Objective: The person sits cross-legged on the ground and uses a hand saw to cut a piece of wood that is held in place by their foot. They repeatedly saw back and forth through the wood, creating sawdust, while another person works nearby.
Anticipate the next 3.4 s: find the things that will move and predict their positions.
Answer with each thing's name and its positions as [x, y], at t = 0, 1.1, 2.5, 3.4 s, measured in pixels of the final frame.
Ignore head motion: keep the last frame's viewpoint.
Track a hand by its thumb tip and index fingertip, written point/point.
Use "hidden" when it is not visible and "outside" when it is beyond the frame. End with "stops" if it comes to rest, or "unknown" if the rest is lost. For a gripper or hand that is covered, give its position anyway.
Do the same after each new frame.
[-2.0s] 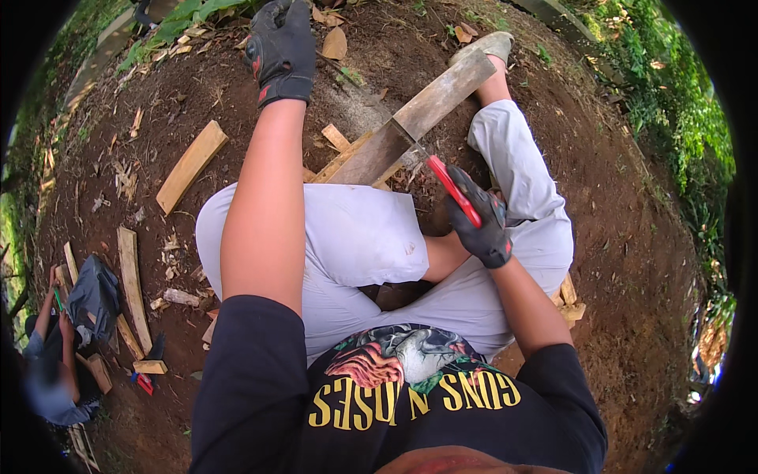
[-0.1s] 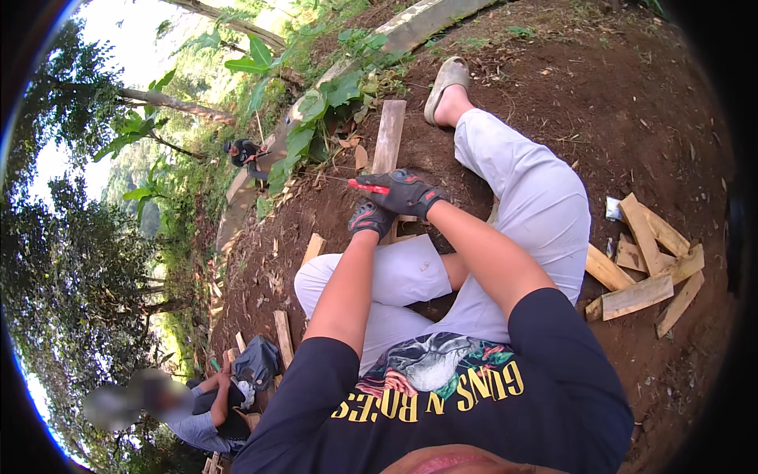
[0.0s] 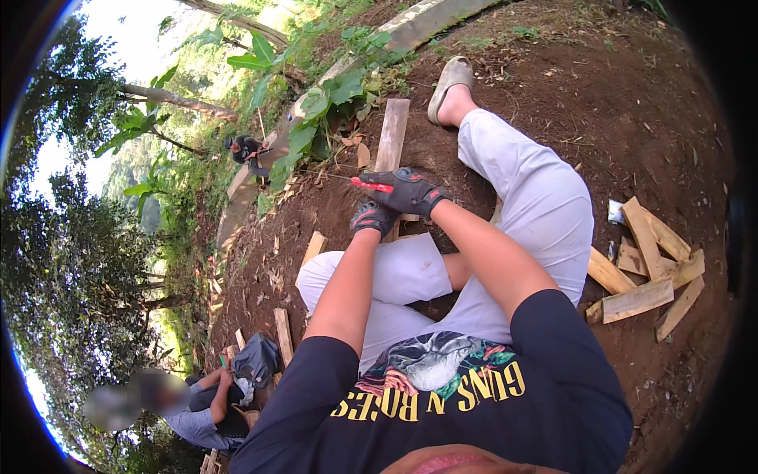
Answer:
hand saw with red handle: [354, 181] [365, 180] [393, 186] [379, 184]
left hand: [400, 205]/[384, 193] [394, 211]/[393, 209] stops
right hand: [376, 197]/[361, 178] [405, 197]/[392, 180] [440, 204]/[427, 185] [422, 200]/[408, 183]

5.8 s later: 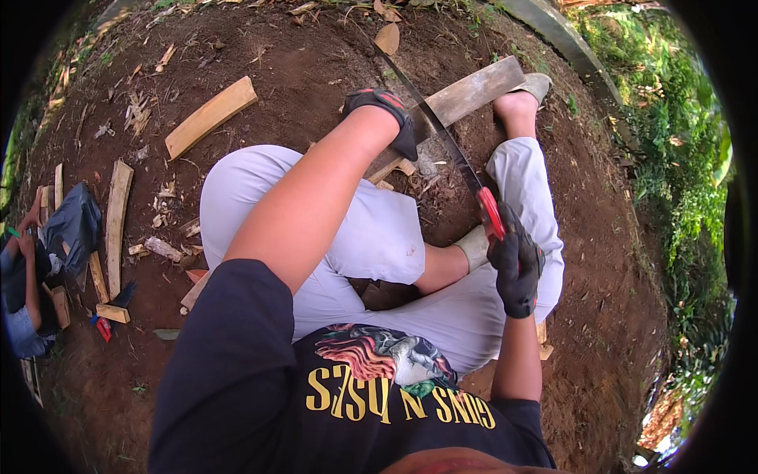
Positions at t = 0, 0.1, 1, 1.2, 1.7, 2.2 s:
hand saw with red handle: [456, 154] [468, 176] [475, 182] [478, 185] [405, 89] [426, 102]
right hand: [509, 235]/[503, 209] [519, 260]/[513, 234] [526, 259]/[519, 235] [523, 266]/[519, 241] [455, 142]/[448, 117] [483, 169]/[475, 144]

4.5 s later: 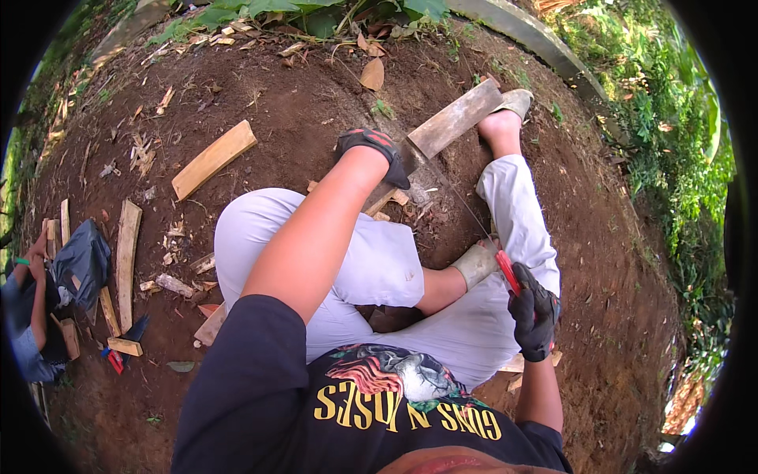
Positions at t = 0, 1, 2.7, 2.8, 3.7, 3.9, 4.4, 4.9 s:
hand saw with red handle: [476, 219] [473, 217] [475, 212] [472, 213] [467, 211] [471, 211] [469, 184] [465, 188]
left hand: [403, 187]/[381, 157] [402, 181]/[370, 147] [254, 281]/[252, 260] [251, 285]/[249, 264] [305, 160]/[279, 147] [307, 162]/[281, 149] [310, 163]/[284, 153] [303, 161]/[278, 150]
right hand: [522, 285]/[514, 264] [517, 276]/[511, 261] [497, 252]/[495, 231] [496, 252]/[494, 232] [504, 260]/[503, 243] [506, 260]/[504, 243] [521, 220]/[513, 207] [519, 226]/[515, 215]

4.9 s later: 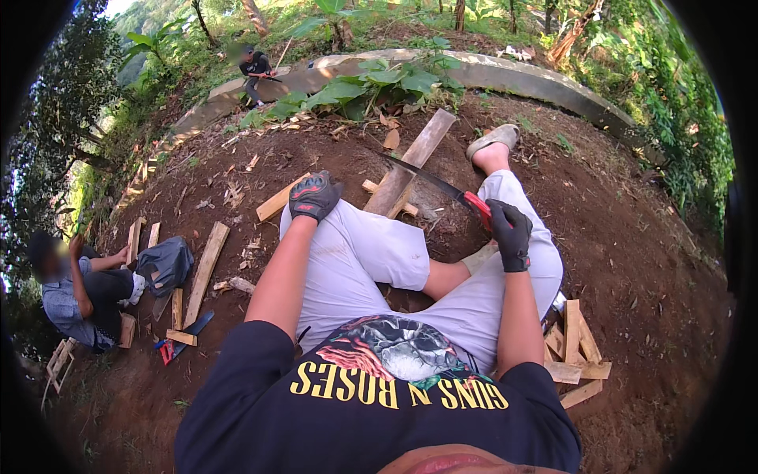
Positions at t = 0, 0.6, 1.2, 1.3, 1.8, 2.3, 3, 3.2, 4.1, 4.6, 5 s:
hand saw with red handle: [445, 187] [522, 157] [523, 175] [526, 178] [521, 178] [516, 173] [483, 184] [493, 183] [398, 151] [406, 166] [443, 186]
left hand: [340, 185]/[326, 183] [348, 190]/[331, 178] [434, 208]/[421, 169] [421, 195]/[397, 161] [425, 184]/[400, 155] [389, 191]/[357, 177] [411, 202]/[382, 178] stops
right hand: [497, 206]/[493, 201] [550, 193]/[540, 187] [541, 190]/[536, 181] [541, 190]/[537, 182] [539, 190]/[533, 181] [540, 187]/[532, 176] [513, 210]/[507, 212] [506, 212]/[505, 218] [431, 168]/[433, 169] [448, 186]/[450, 186] [479, 205]/[481, 211]

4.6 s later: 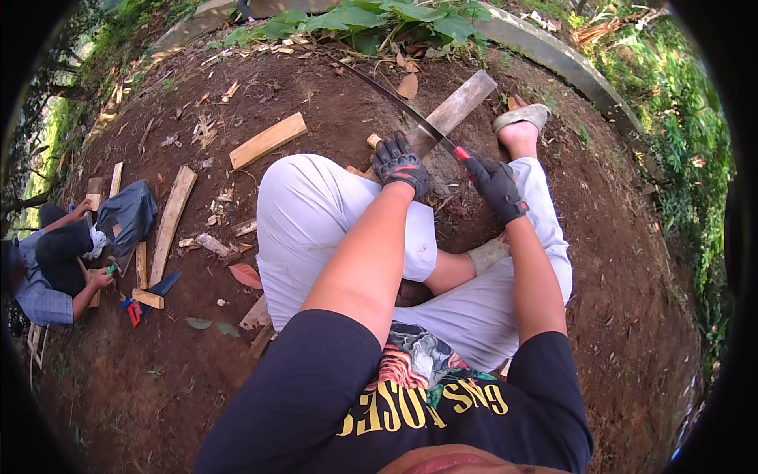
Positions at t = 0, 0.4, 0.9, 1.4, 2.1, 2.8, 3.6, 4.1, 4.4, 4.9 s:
hand saw with red handle: [426, 126] [466, 160] [462, 159] [473, 165] [469, 164] [402, 102] [467, 172] [434, 129] [498, 205] [406, 112]
right hand: [473, 164]/[472, 162] [504, 197]/[501, 200] [501, 195]/[499, 199] [504, 220]/[506, 187] [497, 217]/[495, 186] [423, 136]/[419, 110] [499, 222]/[497, 192] [463, 174]/[460, 147] [527, 262]/[528, 235] [428, 143]/[423, 118]

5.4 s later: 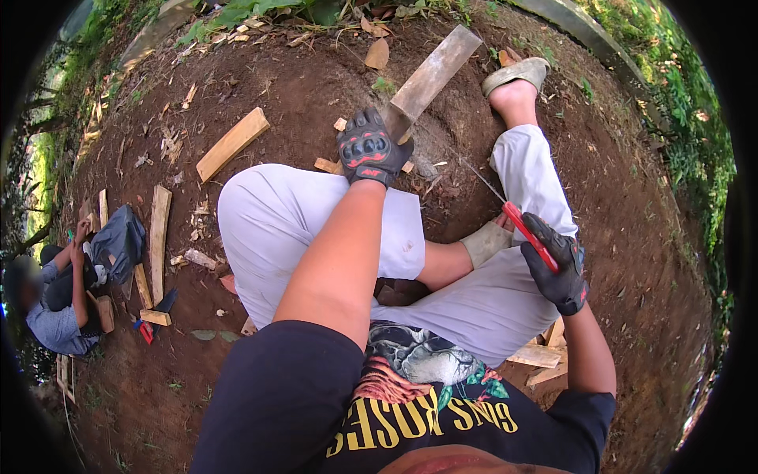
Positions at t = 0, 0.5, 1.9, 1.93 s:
hand saw with red handle: [488, 185] [405, 110] [429, 134] [414, 119]
right hand: [523, 245]/[522, 214] [438, 153]/[432, 120] [467, 186]/[461, 149] [450, 169]/[444, 133]

